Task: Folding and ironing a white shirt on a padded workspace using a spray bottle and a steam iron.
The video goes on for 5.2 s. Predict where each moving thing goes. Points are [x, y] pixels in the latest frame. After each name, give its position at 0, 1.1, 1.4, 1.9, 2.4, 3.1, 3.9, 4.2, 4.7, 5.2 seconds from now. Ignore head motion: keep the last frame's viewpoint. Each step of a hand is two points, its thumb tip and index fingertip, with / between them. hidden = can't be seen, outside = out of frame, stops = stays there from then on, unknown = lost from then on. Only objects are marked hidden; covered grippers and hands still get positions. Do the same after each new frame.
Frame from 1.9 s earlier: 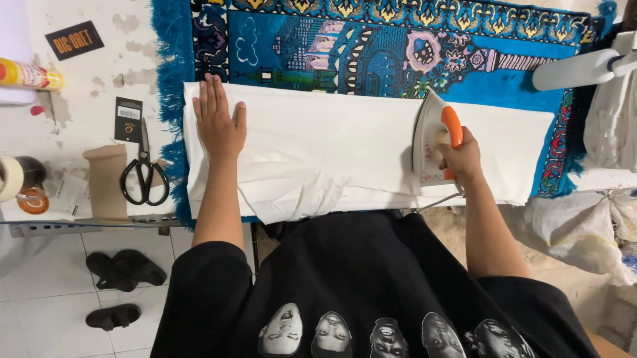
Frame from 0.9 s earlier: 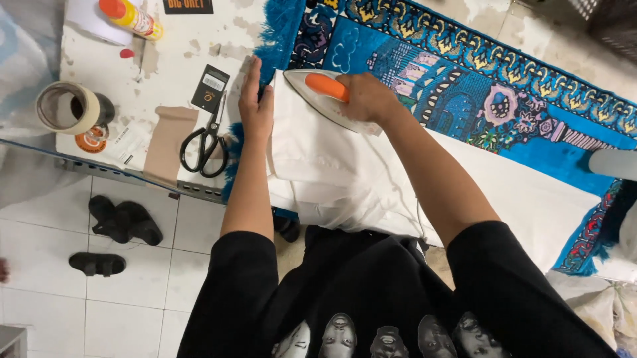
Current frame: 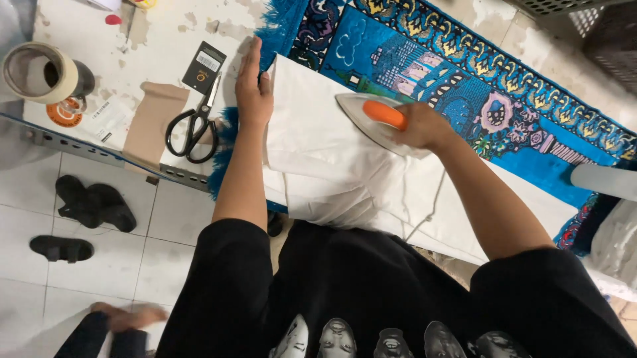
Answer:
steam iron with orange handle: [382, 122] [418, 201] [461, 193] [461, 190] [517, 233] [333, 138] [319, 159] [431, 219] [569, 268] [633, 285]
left hand: [262, 70]/[258, 40] [281, 69]/[272, 77] [281, 73]/[271, 79] [278, 74]/[268, 76] [282, 68]/[269, 69] [311, 208]/[290, 191] [315, 206]/[285, 190] [313, 206]/[286, 193] [312, 206]/[291, 195] [319, 220]/[291, 215]
right hand: [391, 137]/[393, 125] [425, 216]/[423, 210] [453, 193]/[453, 196] [424, 189]/[430, 181] [496, 235]/[497, 236] [336, 138]/[336, 131] [332, 137]/[332, 131] [406, 193]/[408, 181] [546, 245]/[543, 244] [599, 271]/[598, 274]

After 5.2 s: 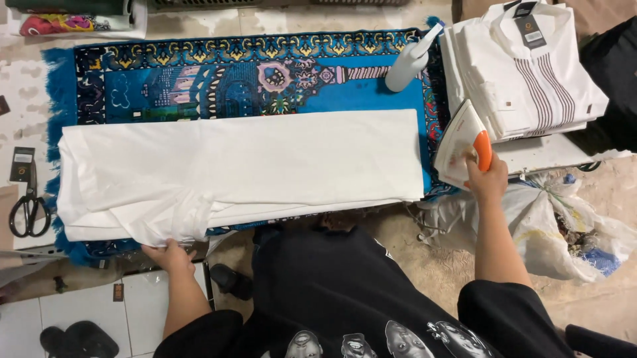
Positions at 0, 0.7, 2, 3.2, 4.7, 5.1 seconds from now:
steam iron with orange handle: [464, 146] [479, 158] [480, 168] stops
white shirt: [244, 171] [261, 175] [271, 172] [249, 173] [261, 175] [278, 175]
left hand: [170, 240]/[142, 247] [182, 259]/[177, 261] [234, 265]/[237, 265] [182, 257]/[191, 261] [108, 144]/[98, 136] [206, 185]/[187, 162]
right hand: [470, 158]/[477, 161] [466, 167]/[496, 162] [238, 242]/[240, 245] [273, 202]/[262, 192] [362, 147]/[374, 151] [361, 146]/[376, 147]

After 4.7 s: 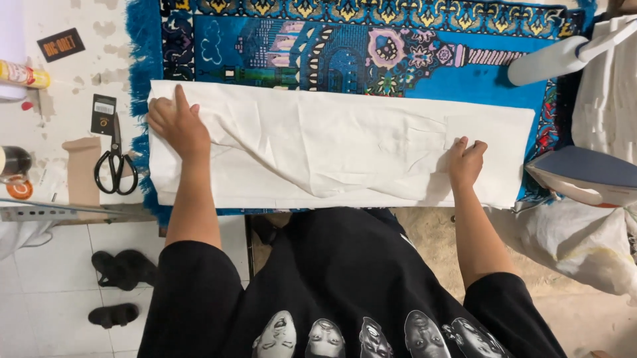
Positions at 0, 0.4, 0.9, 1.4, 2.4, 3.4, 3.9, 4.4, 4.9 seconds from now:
white shirt: [338, 149] [340, 144] [337, 139] [332, 136] [247, 170] [327, 146] [317, 149] [322, 152] [322, 149]
left hand: [192, 102]/[181, 93] [298, 163]/[280, 135] [322, 180]/[309, 154] [328, 181]/[312, 154] [278, 193]/[279, 166] [257, 190]/[253, 179] [234, 178]/[234, 158] [228, 179]/[228, 161] [236, 181]/[244, 156]
right hand: [464, 139]/[474, 144] [462, 136]/[476, 139] [474, 142]/[482, 144] [477, 146]/[487, 147] [136, 130]/[142, 116] [331, 142]/[339, 126] [325, 136]/[338, 97] [349, 151]/[322, 129] [361, 131]/[347, 135]

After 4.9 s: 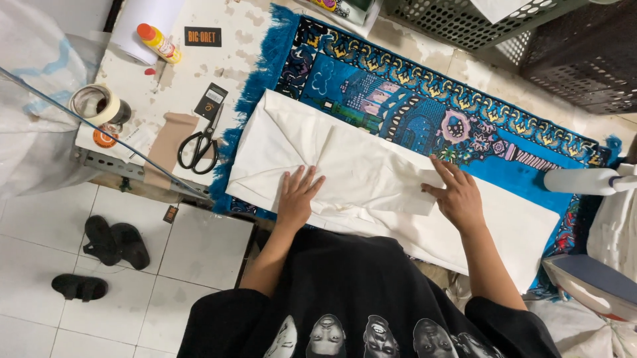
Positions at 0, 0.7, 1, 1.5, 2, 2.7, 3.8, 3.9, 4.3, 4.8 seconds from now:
white shirt: [386, 191] [385, 191] [384, 188] [388, 191] [387, 187] [397, 190] [408, 200] stops
left hand: [306, 195]/[324, 176] [327, 203]/[322, 192] [330, 204]/[343, 186] [334, 214]/[333, 197] [336, 170]/[332, 155] [336, 121]/[331, 119] [359, 163]/[364, 138] [359, 164]/[363, 139] [360, 192]/[366, 168] [354, 199]/[364, 180]
right hand: [435, 188]/[421, 187] [353, 135]/[337, 145] [402, 154]/[389, 148] [355, 173]/[348, 161] [368, 123]/[362, 110] [356, 128]/[363, 115] [363, 155]/[367, 132] [363, 157]/[370, 135] [356, 216]/[370, 189] [401, 227]/[414, 208]

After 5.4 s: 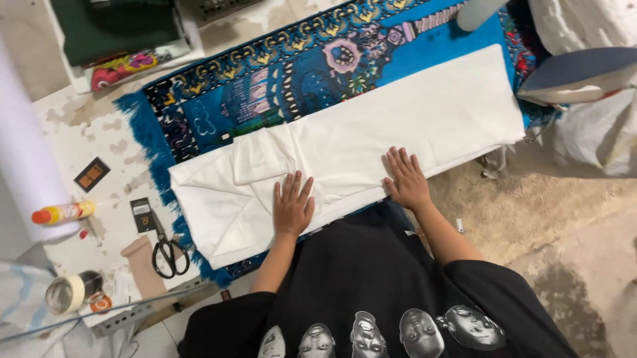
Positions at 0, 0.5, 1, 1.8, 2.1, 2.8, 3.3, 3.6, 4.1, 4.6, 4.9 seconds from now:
white shirt: [350, 154] [337, 161] [343, 153] [326, 161] [297, 177] [296, 173] stops
left hand: [312, 198]/[313, 178] [320, 202]/[329, 184] [365, 196]/[357, 175] [373, 167]/[360, 158] [345, 152]/[335, 143] [348, 161]/[321, 149] [333, 166]/[314, 152] [325, 171]/[315, 157] [344, 134]/[325, 119] [354, 158]/[339, 140] [370, 194]/[354, 175]
right hand: [382, 179]/[384, 153] [490, 134]/[535, 139] [514, 125]/[521, 121] [449, 144]/[443, 120] [372, 211]/[354, 173] [403, 147]/[401, 123] [390, 161]/[382, 139] [385, 162]/[376, 143] [374, 110]/[372, 89] [386, 134]/[385, 105] [391, 174]/[383, 148]

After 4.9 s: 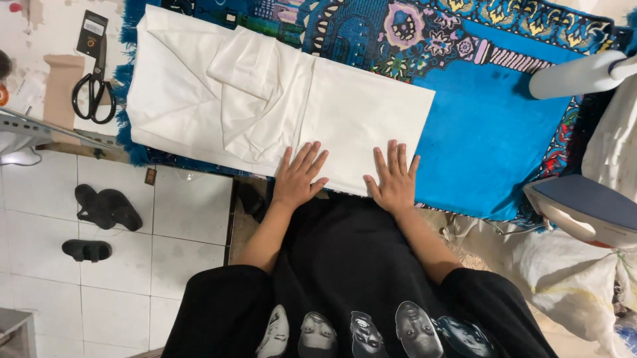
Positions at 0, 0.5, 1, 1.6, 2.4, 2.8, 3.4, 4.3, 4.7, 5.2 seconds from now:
white shirt: [279, 104] [279, 108] [308, 109] stops
left hand: [330, 180]/[330, 152] [309, 178]/[315, 159] [344, 182]/[346, 158] [350, 173]/[341, 153] [363, 78]/[352, 48] [382, 132]/[380, 101] [313, 158]/[313, 153] [325, 173]/[322, 182] [389, 137]/[394, 110] [367, 100]/[362, 74]
right hand: [364, 176]/[374, 147] [400, 150]/[415, 148] [445, 133]/[458, 127] [415, 146]/[433, 128] [428, 83]/[447, 64] [411, 135]/[433, 111] [402, 160]/[421, 137] [398, 160]/[420, 135] [401, 116]/[414, 89] [462, 110]/[495, 94]

